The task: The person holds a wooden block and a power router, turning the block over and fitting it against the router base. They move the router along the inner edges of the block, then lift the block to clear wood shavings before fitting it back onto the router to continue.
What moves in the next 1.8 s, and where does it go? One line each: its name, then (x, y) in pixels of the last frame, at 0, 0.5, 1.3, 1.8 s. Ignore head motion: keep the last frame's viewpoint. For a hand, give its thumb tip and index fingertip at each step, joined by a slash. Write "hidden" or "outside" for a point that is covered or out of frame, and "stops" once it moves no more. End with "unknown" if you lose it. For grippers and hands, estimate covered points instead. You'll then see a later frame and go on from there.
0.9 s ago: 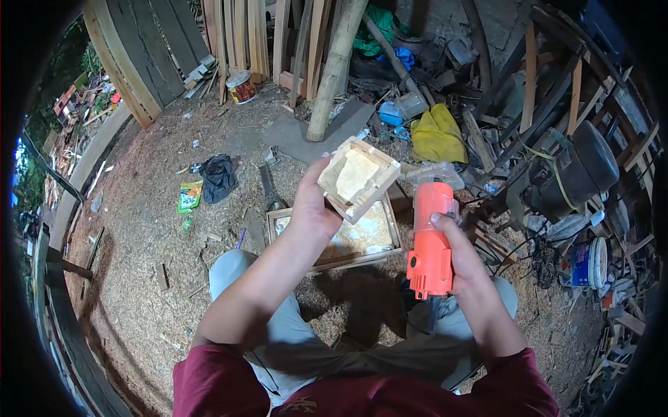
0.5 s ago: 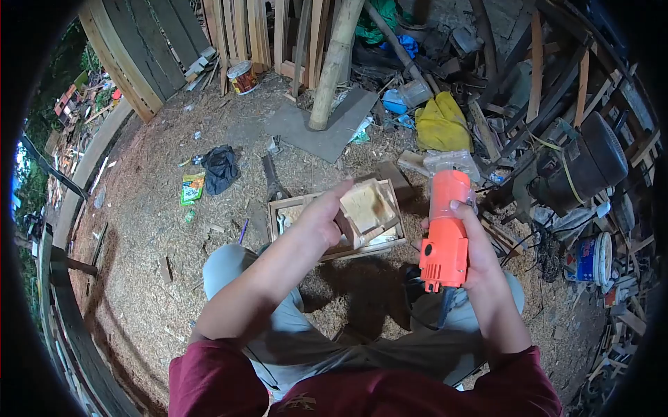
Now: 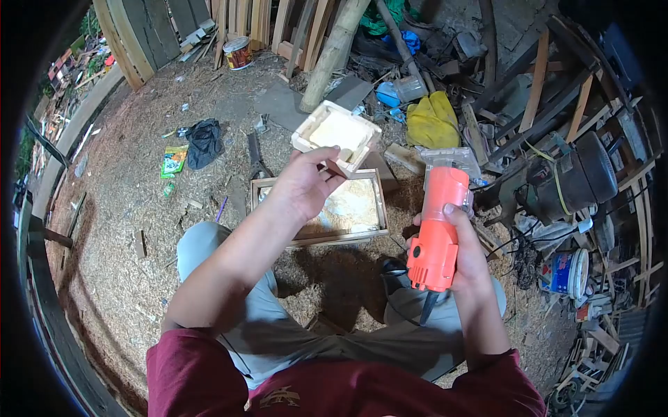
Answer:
small square wooden block: (336, 137) (325, 110) (348, 127) (354, 122)
orange power router: (439, 221) (417, 240) (393, 254) (398, 252)
left hand: (334, 145)/(333, 143) (298, 92)/(321, 95) (297, 100)/(327, 96) (302, 88)/(334, 91)
right hand: (449, 205)/(428, 209) (408, 247)/(406, 218) (379, 278)/(383, 231) (386, 276)/(388, 232)

